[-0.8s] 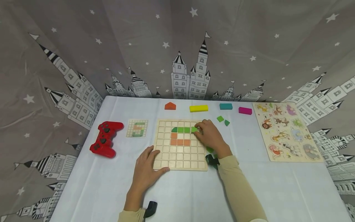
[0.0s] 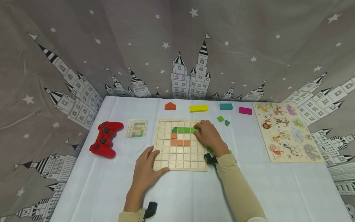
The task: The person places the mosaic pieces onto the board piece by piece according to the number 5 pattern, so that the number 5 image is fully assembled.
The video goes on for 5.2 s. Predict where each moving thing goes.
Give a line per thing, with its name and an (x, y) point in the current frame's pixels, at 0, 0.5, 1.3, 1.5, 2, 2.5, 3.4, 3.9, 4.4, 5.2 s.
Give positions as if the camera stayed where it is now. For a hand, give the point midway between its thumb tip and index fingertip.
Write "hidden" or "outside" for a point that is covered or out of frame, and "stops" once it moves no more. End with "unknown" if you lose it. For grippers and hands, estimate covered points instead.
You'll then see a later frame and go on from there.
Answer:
yellow quarter-circle tile: hidden hidden (213, 138) (213, 138) (214, 138) (214, 137) (217, 136) (215, 135) (198, 141) (194, 143)
right hand: (188, 130) (192, 131) (206, 139) (207, 138) (209, 137) (206, 138) (209, 136) (207, 136) (190, 141) (186, 143)

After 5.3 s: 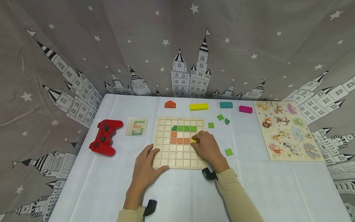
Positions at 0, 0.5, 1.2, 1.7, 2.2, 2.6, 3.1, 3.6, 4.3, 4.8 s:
light green square tile: (229, 152) (229, 152) (229, 152) (229, 152) (230, 152) (219, 150) (197, 148) (194, 148) stops
right hand: (185, 141) (185, 141) (223, 147) (223, 153) (223, 154) (212, 151) (191, 148) (188, 148) (189, 148) (213, 148)

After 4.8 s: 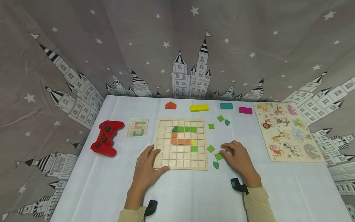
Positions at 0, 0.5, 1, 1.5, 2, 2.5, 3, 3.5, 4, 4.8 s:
light green square tile: (219, 157) (218, 156) (219, 154) (208, 154) (195, 156) stops
right hand: (213, 149) (213, 155) (214, 156) (203, 156) (190, 156) (190, 157) (189, 157) (201, 156) (208, 164) (211, 159)

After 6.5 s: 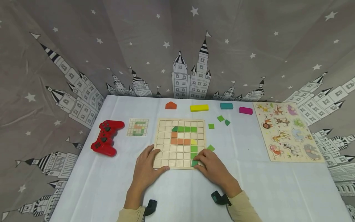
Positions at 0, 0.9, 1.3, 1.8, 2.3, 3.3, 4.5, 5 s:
light green square tile: (211, 148) (211, 148) (211, 148) (211, 148) (211, 148) (212, 147) (188, 162) (188, 163)
right hand: (187, 164) (187, 163) (187, 163) (202, 152) (206, 150) (206, 148) (183, 162) (182, 164)

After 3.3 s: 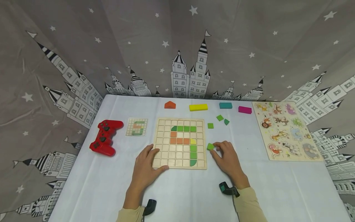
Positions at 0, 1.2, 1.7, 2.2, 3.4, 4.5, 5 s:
light green square tile: (211, 147) (187, 162) stops
right hand: (205, 148) (182, 162) (181, 163) (181, 163) (184, 160) (205, 128) (205, 128)

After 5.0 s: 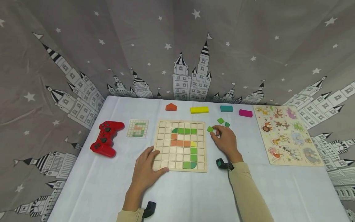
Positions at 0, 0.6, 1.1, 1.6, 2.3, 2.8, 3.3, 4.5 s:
light green square tile: (210, 129) (210, 132) (187, 154) (179, 164) stops
right hand: (205, 130) (204, 133) (182, 155) (174, 164) (174, 164) (175, 165) (178, 160) (223, 127)

